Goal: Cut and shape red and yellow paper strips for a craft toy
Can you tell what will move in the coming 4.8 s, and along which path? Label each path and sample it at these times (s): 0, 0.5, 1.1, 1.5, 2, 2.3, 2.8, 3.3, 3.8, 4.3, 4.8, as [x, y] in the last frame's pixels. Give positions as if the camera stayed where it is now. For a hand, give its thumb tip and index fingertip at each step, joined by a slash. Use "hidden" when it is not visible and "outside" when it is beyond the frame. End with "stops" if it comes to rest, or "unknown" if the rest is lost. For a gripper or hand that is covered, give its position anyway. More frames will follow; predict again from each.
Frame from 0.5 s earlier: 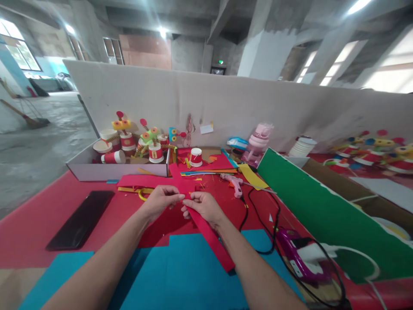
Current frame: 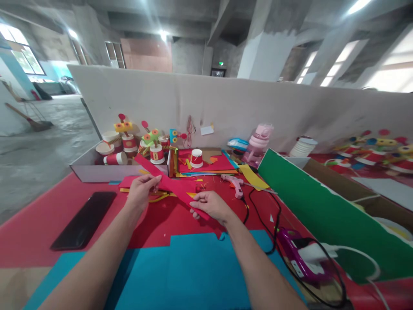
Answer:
long red paper strip: [179, 192] [192, 184] [190, 190] [192, 185] [193, 183] [190, 181] [184, 182] [191, 188] [194, 188] [200, 183] [188, 190]
left hand: [162, 177]/[157, 184] [182, 187]/[183, 188] [188, 191]/[187, 199] [184, 189]/[182, 196] [184, 188]/[180, 195] [181, 186]/[177, 193] [177, 185]/[175, 192] [184, 190]/[183, 202] [177, 185]/[177, 194] [159, 175]/[170, 180] [184, 189]/[180, 204]
right hand: [189, 203]/[192, 205] [193, 188]/[193, 190] [193, 188]/[192, 195] [202, 182]/[201, 190] [210, 179]/[210, 188] [219, 175]/[220, 183] [220, 175]/[215, 181] [193, 189]/[193, 196] [197, 187]/[197, 194] [205, 183]/[205, 186] [191, 190]/[190, 195]

